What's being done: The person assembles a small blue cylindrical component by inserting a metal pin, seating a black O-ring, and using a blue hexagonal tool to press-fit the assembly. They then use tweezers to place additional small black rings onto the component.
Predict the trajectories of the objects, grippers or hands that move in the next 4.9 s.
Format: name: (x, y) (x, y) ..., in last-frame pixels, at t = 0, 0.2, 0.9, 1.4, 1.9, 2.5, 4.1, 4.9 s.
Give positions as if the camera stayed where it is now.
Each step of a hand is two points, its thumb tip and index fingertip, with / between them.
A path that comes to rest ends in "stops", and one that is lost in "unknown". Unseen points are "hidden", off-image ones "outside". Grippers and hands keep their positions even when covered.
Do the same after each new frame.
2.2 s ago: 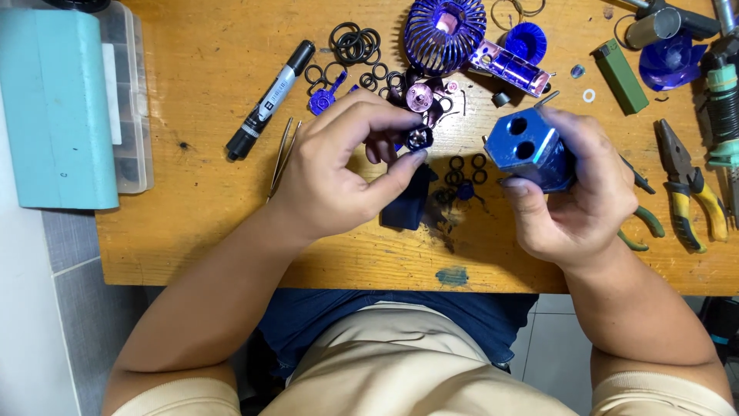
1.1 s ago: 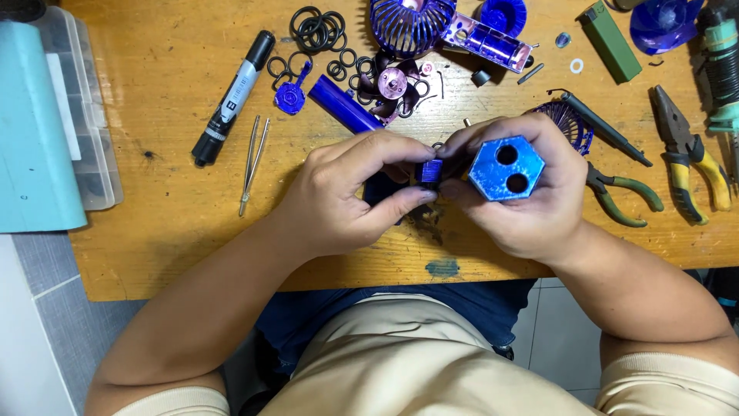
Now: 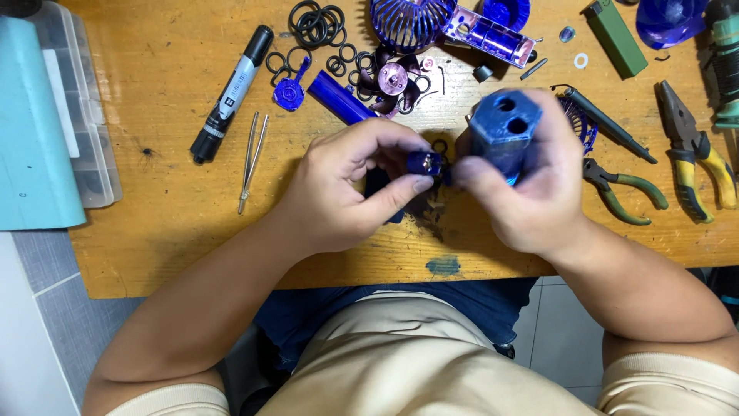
blue hexagonal tool: (502, 131) (533, 134) (471, 157) (572, 142) (505, 145) (475, 148) (578, 63) (603, 59)
small blue cylindrical housing: (424, 164) (419, 152) (411, 150) (411, 145) (409, 145) (405, 147) (407, 145) (419, 161)
left hand: (425, 180)/(423, 148) (420, 178)/(420, 130) (411, 169)/(414, 136) (412, 169)/(414, 132) (408, 167)/(408, 130) (407, 171)/(407, 133) (407, 161)/(415, 125) (417, 177)/(424, 141)
right hand: (467, 163)/(492, 121) (499, 176)/(524, 110) (455, 193)/(479, 115) (527, 179)/(596, 94) (483, 182)/(533, 115) (451, 180)/(485, 102) (539, 96)/(555, 76) (453, 175)/(451, 142)

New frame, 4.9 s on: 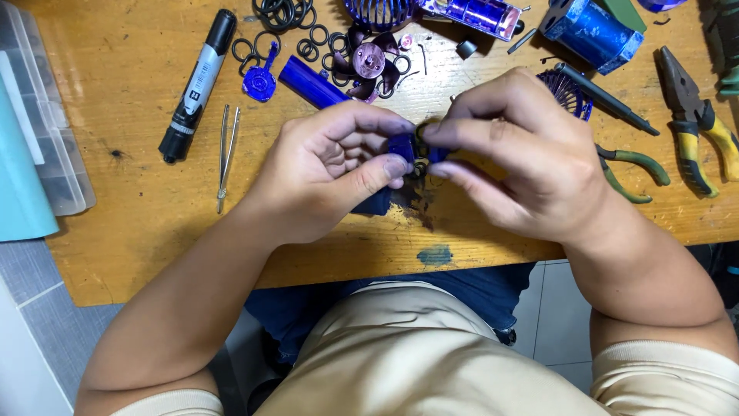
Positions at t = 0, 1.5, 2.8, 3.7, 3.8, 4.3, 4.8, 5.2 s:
small blue cylindrical housing: (401, 150) (406, 146) (401, 140) (417, 183) (416, 177) (395, 133) (410, 148) (376, 140)
small blue end cap: (436, 150) (416, 147) (509, 55) (468, 107) (468, 107) hidden hidden hidden
left hand: (400, 167)/(405, 128) (399, 159)/(416, 125) (397, 166)/(389, 130) (412, 202)/(416, 172) (407, 197)/(412, 164) (396, 151)/(407, 118) (408, 166)/(419, 134) (372, 159)/(381, 132)
right hand: (435, 164)/(431, 129) (401, 164)/(434, 112) (508, 72)/(500, 43) (486, 55)/(467, 29) (475, 56)/(468, 48) (444, 101)/(438, 86) (435, 118)/(431, 110) (451, 86)/(445, 65)

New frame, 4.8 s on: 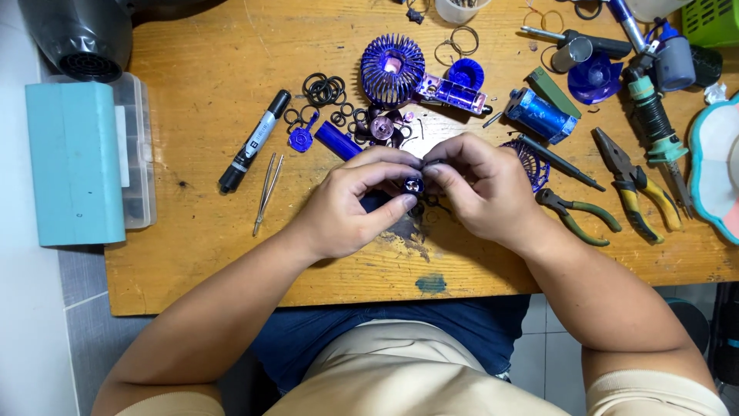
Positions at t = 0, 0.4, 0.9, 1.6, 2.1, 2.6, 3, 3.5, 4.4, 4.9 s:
small blue cylindrical housing: (412, 185) (387, 181) (395, 176) (409, 175) stops
left hand: (411, 198)/(419, 175) (383, 194)/(390, 175) (391, 188)/(400, 165) (406, 189)/(404, 161) (406, 193)/(407, 167) stops
right hand: (431, 166)/(428, 160) (442, 144)/(438, 130) (441, 154)/(441, 150) (421, 186)/(420, 157) (419, 186)/(422, 167) (440, 184)/(446, 169) (449, 175)/(462, 163) (427, 186)/(429, 165) (421, 187)/(419, 165) (421, 186)/(431, 167)

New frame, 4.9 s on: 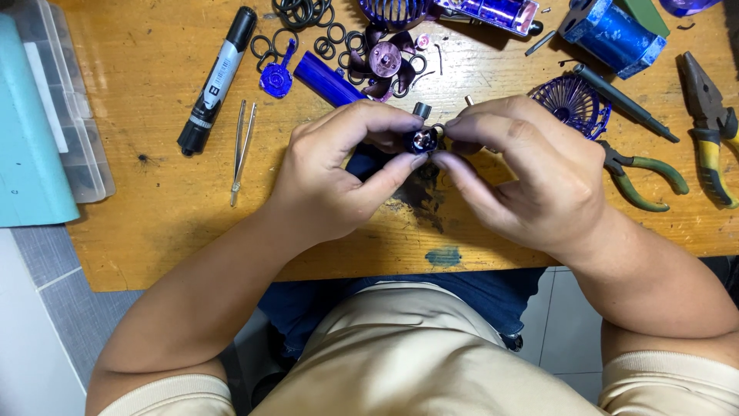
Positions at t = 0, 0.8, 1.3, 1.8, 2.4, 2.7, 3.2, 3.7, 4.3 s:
small blue cylindrical housing: (421, 140) (410, 128) (418, 136) (419, 141) (420, 137) (422, 138) (425, 139) (424, 137) (419, 134)
short grey metal sleeve: (421, 110) (439, 121) (452, 130) (447, 133) (442, 137) (439, 138) (442, 138) (442, 135) hidden
left hand: (416, 156)/(415, 126) (409, 152)/(405, 103) (405, 153)/(428, 109) (411, 157)/(434, 121) (413, 154)/(431, 113) (414, 154)/(433, 119) (417, 160)/(421, 122) (416, 156)/(422, 116) (401, 146)/(422, 109)
right hand: (437, 153)/(453, 126) (418, 119)/(421, 102) (453, 129)/(460, 121) (455, 133)/(443, 131) (441, 142)/(444, 135) (442, 143)/(452, 140) (439, 143)/(456, 132) (443, 140)/(458, 129) (466, 133)/(463, 122)

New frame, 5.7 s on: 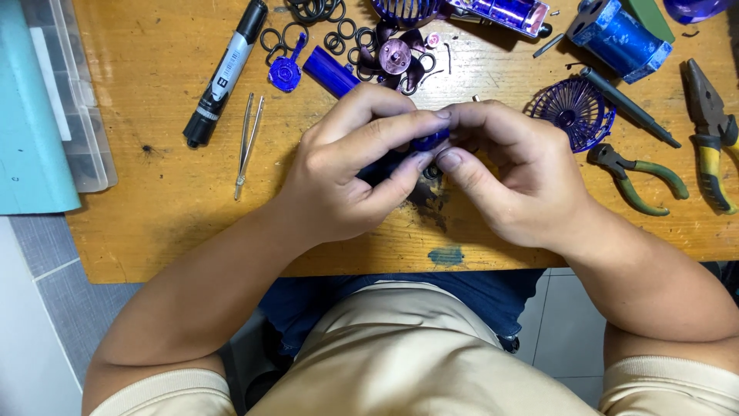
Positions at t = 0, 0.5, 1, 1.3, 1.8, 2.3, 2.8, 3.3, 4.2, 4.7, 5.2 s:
small blue cylindrical housing: (430, 140) (432, 144) (437, 148) (441, 147) (429, 144) (440, 146) (438, 140) (438, 138) (430, 146) (432, 168) (447, 147)
left hand: (422, 150)/(435, 113) (433, 160)/(441, 122) (434, 166)/(444, 130) (417, 154)/(441, 127) (409, 135)/(438, 121) (418, 154)/(440, 122) (429, 162)/(435, 114) (430, 160)/(436, 115) (425, 155)/(428, 124) (418, 178)/(433, 145) (422, 170)/(440, 115)
right hand: (448, 154)/(438, 118) (450, 146)/(453, 146) (453, 153)/(460, 157) (458, 150)/(461, 151) (448, 158)/(459, 137) (462, 143)/(460, 131) (442, 164)/(451, 118) (446, 155)/(448, 125) (448, 158)/(446, 134) (449, 183)/(454, 162) (444, 176)/(507, 135)

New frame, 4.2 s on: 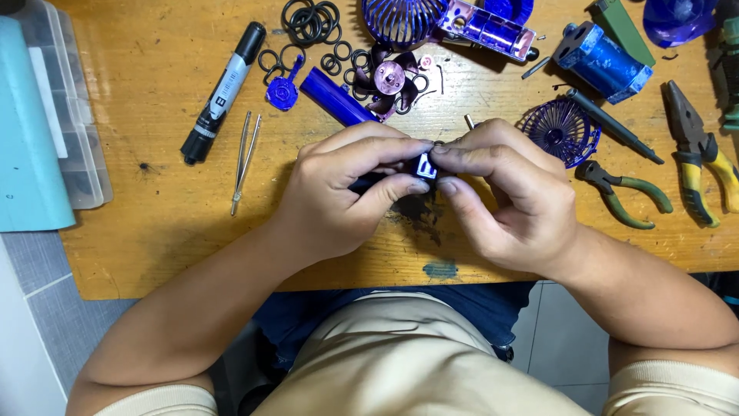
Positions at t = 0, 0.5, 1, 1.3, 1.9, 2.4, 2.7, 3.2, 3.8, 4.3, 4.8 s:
small blue cylindrical housing: (425, 168) (427, 190) (441, 169) (433, 174) (417, 169) (405, 153) (403, 147) (414, 157) (413, 161) (409, 167) (406, 169)
metal pin with copper rotor: hidden hidden (443, 169) (434, 175) (429, 168) (529, 122) (471, 126) hidden hidden hidden hidden
left hand: (420, 175)/(423, 146) (414, 199)/(428, 168) (417, 191)/(434, 138) (420, 179)/(435, 149) (423, 178)/(436, 135) (418, 165)/(421, 124) (409, 163)/(418, 116) (417, 180)/(421, 136) (427, 182)/(419, 138) (418, 178)/(419, 141) (408, 175)/(414, 137)
right hand: (443, 179)/(440, 156) (444, 203)/(448, 183) (438, 196)/(499, 159) (435, 191)/(470, 156) (435, 172)/(436, 158) (549, 120)/(555, 115) (490, 127)/(497, 121) (489, 130)/(472, 126) (467, 168)/(427, 150) (454, 177)/(423, 154) (450, 180)/(419, 154)

